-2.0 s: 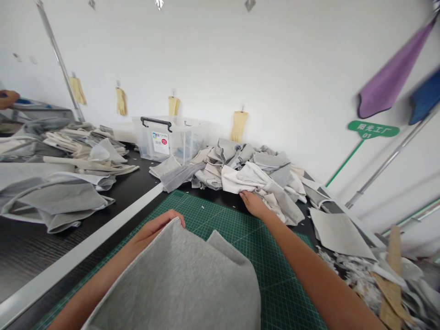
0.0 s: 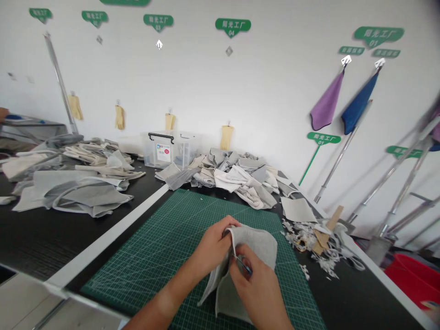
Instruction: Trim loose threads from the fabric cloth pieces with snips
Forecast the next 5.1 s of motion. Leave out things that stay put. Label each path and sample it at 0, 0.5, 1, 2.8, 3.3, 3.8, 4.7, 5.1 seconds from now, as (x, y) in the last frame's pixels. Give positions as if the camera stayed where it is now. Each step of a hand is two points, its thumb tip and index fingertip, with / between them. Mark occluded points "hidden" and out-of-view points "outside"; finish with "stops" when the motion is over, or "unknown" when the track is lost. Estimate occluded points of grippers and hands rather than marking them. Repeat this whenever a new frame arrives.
gray hemmed cloth: (241, 261) (251, 260) (256, 260) (256, 272) (237, 278) (229, 280) (228, 287) (227, 287)
thread snips: (243, 266) (249, 275) (251, 282) (397, 241) (275, 224) (216, 214) (214, 218) (213, 219)
left hand: (235, 232)/(242, 231) (233, 268)/(234, 258) (233, 309)/(239, 278) (197, 198)/(194, 195) (211, 219)/(210, 220) (210, 218)/(208, 221) (210, 214)/(213, 216) (210, 215)/(212, 218)
right hand: (235, 259)/(232, 262) (246, 273)/(243, 273) (246, 276)/(246, 280) (352, 230)/(354, 225) (268, 225)/(268, 228) (219, 209)/(213, 215) (215, 215)/(213, 219) (214, 216)/(211, 219)

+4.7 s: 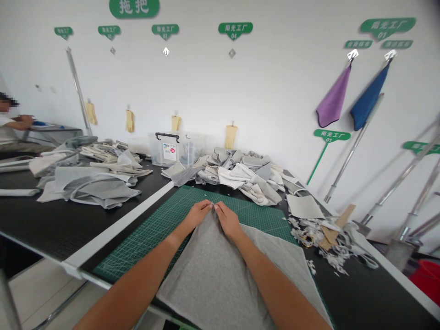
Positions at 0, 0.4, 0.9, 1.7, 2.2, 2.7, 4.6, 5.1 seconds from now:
gray hemmed cloth: (230, 275) (229, 275) (229, 275) (229, 276) (229, 276) (229, 276) (225, 191) (241, 248)
thread snips: (217, 210) (216, 210) (215, 210) (216, 211) (218, 210) (218, 209) outside (303, 220)
left hand: (213, 205)/(215, 208) (212, 206)/(215, 210) (212, 207)/(215, 210) (212, 208)/(214, 212) (212, 208)/(213, 214) (214, 209)/(215, 214) (165, 142)/(174, 141) (219, 196)/(219, 199)
right hand: (218, 206)/(215, 211) (216, 207)/(214, 211) (216, 208)/(214, 210) (216, 208)/(214, 211) (217, 207)/(215, 212) (220, 205)/(218, 213) (392, 164)/(381, 173) (290, 215)/(303, 228)

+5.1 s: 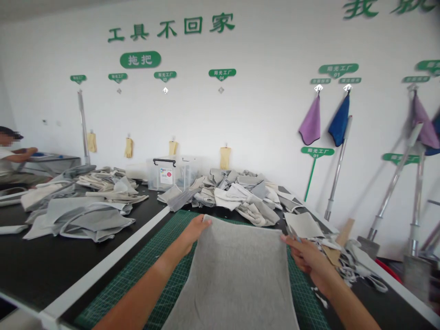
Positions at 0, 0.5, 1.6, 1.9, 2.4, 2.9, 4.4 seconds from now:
gray hemmed cloth: (237, 277) (228, 300) (226, 322) stops
thread snips: (296, 239) (240, 223) (228, 234) stops
left hand: (213, 220)/(214, 223) (218, 227)/(219, 228) (221, 230)/(225, 232) stops
right hand: (283, 236)/(297, 248) (241, 221)/(240, 231) (226, 231)/(224, 232) (226, 232)/(224, 233) stops

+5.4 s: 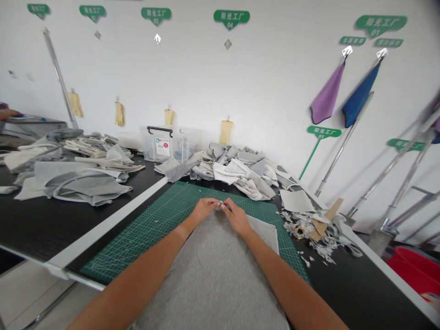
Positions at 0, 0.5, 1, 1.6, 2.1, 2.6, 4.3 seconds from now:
gray hemmed cloth: (220, 277) (220, 277) (220, 276) (220, 276) (220, 276) (221, 275) (251, 246)
thread snips: (226, 206) (226, 207) (226, 206) (226, 207) (229, 205) (231, 206) (332, 190)
left hand: (220, 203)/(222, 204) (220, 203)/(222, 205) (220, 203)/(222, 204) (221, 205)/(222, 206) (221, 204)/(222, 205) (221, 205)/(222, 204) (200, 185)/(200, 187)
right hand: (224, 205)/(224, 208) (224, 205)/(224, 209) (224, 205)/(224, 209) (224, 205)/(224, 209) (226, 203)/(225, 207) (225, 205)/(225, 207) (317, 197)/(320, 196)

